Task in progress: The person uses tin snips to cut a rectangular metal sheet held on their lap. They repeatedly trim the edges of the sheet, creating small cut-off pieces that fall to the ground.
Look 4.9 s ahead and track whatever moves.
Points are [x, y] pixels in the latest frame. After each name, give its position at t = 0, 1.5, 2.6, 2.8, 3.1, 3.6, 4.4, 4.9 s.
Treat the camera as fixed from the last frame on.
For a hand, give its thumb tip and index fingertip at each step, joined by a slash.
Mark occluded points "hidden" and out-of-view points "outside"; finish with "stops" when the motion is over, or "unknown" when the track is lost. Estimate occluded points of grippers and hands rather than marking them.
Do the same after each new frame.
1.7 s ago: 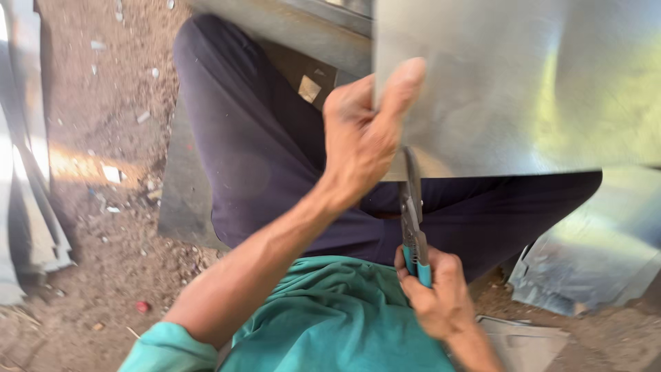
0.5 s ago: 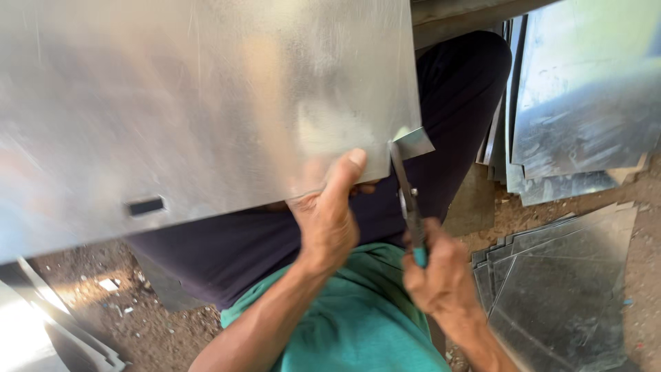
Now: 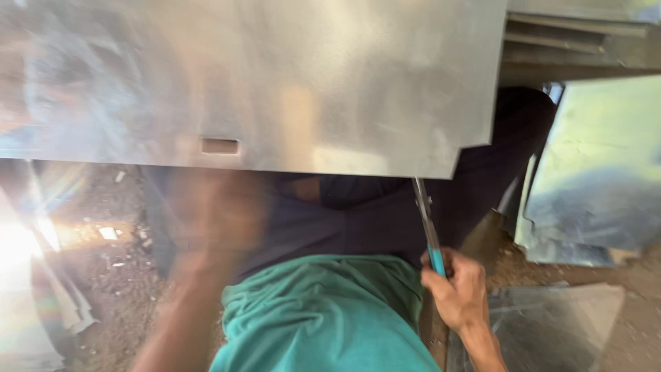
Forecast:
tin snips with teal handles: [428, 222] [353, 225] [424, 216] [413, 220] [403, 219] [359, 236] [354, 210] [439, 245]
slotted rectangular metal sheet: [253, 72] [411, 64] [260, 101] [217, 95] [236, 102] [437, 45] [422, 74] [289, 91]
left hand: [264, 167]/[274, 154] [230, 115]/[246, 154] [396, 172]/[390, 161] [373, 156]/[364, 157] [243, 185]/[249, 163] [282, 195]/[289, 186] [243, 87]/[256, 128] [431, 174]/[431, 168]
right hand: [430, 273]/[429, 265] [370, 294]/[364, 283] [411, 261]/[413, 251] [424, 266]/[426, 251] [409, 275]/[407, 271] [365, 310]/[346, 273] [365, 272]/[359, 266] [411, 290]/[404, 251]

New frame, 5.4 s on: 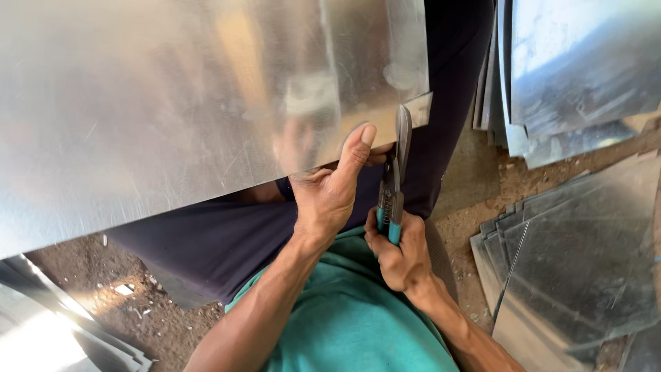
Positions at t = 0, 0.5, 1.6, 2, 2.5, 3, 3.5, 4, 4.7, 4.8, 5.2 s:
tin snips with teal handles: [393, 181] [406, 202] [381, 191] [380, 180] [278, 218] [263, 200] [335, 181] [378, 171] [384, 165] [377, 173] [321, 211]
slotted rectangular metal sheet: [207, 93] [129, 56] [544, 59] stops
slotted rectangular metal sheet: hidden outside outside outside [128, 60] [107, 85] [66, 101] [167, 68] [121, 94] [120, 99] [201, 57]
left hand: [360, 141]/[347, 126] [318, 185]/[303, 162] outside [106, 179]/[91, 165] [149, 212]/[165, 196] [132, 226]/[149, 209] [104, 158]/[156, 182] [330, 127]/[316, 105] [275, 169]/[273, 144] [195, 191]/[191, 165] [181, 201]/[204, 194]
right hand: [375, 236]/[372, 232] [397, 256]/[393, 246] [397, 236]/[391, 233] [388, 229]/[381, 221] [302, 289]/[280, 249] [290, 262]/[283, 249] [355, 240]/[332, 211] [371, 241]/[356, 207] [388, 224]/[386, 215] [392, 222]/[391, 217] [348, 281]/[327, 251]

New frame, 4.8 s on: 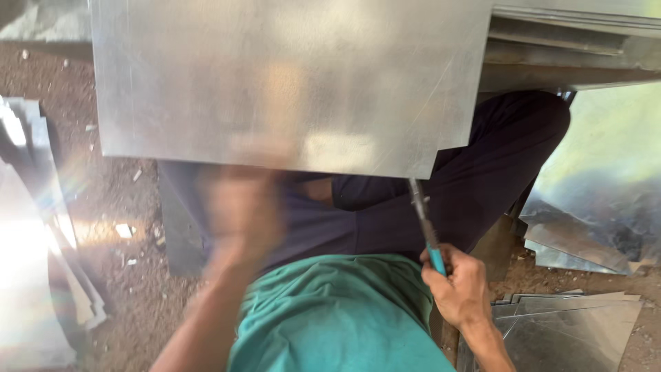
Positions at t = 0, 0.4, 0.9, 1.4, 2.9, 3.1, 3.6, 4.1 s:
tin snips with teal handles: [426, 222] [373, 235] [352, 224] [379, 244] [451, 238] [434, 240] [339, 240] [354, 239]
slotted rectangular metal sheet: [284, 72] [395, 69] [394, 90] [382, 87] [268, 77] [315, 57] [366, 95] [369, 119]
left hand: [280, 172]/[293, 149] [283, 176]/[297, 178] [304, 188]/[308, 184] [280, 120]/[291, 165] [34, 157]/[46, 127] [99, 164]/[125, 158] [273, 204]/[282, 193] [271, 171]/[279, 174]
right hand: [425, 271]/[423, 266] [379, 310]/[361, 275] [355, 293]/[342, 262] [390, 295]/[379, 277] [449, 286]/[444, 270] [411, 295]/[405, 282] [340, 312]/[323, 272] [356, 298]/[350, 297]

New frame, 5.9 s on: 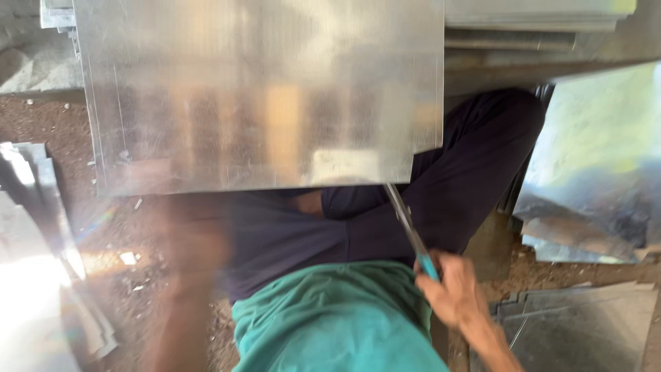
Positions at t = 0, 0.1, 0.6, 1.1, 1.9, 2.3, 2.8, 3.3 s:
tin snips with teal handles: [409, 227] [412, 225] [365, 227] [365, 214] [435, 228] [440, 221] [415, 242] [411, 237]
slotted rectangular metal sheet: [263, 83] [265, 87] [381, 79] [372, 84] [304, 85] [325, 76] [265, 40] outside
left hand: [257, 176]/[259, 165] [214, 172]/[222, 158] [297, 185]/[303, 180] [296, 174]/[301, 179] [427, 174]/[426, 161] [437, 169]/[433, 157] [370, 188]/[365, 165] [585, 192]/[585, 179]
right hand: [424, 272]/[422, 266] [416, 279]/[412, 274] [373, 289]/[356, 257] [378, 271]/[374, 267] [411, 285]/[401, 248] [426, 267]/[423, 264] [420, 286]/[415, 278] [410, 285]/[404, 283]

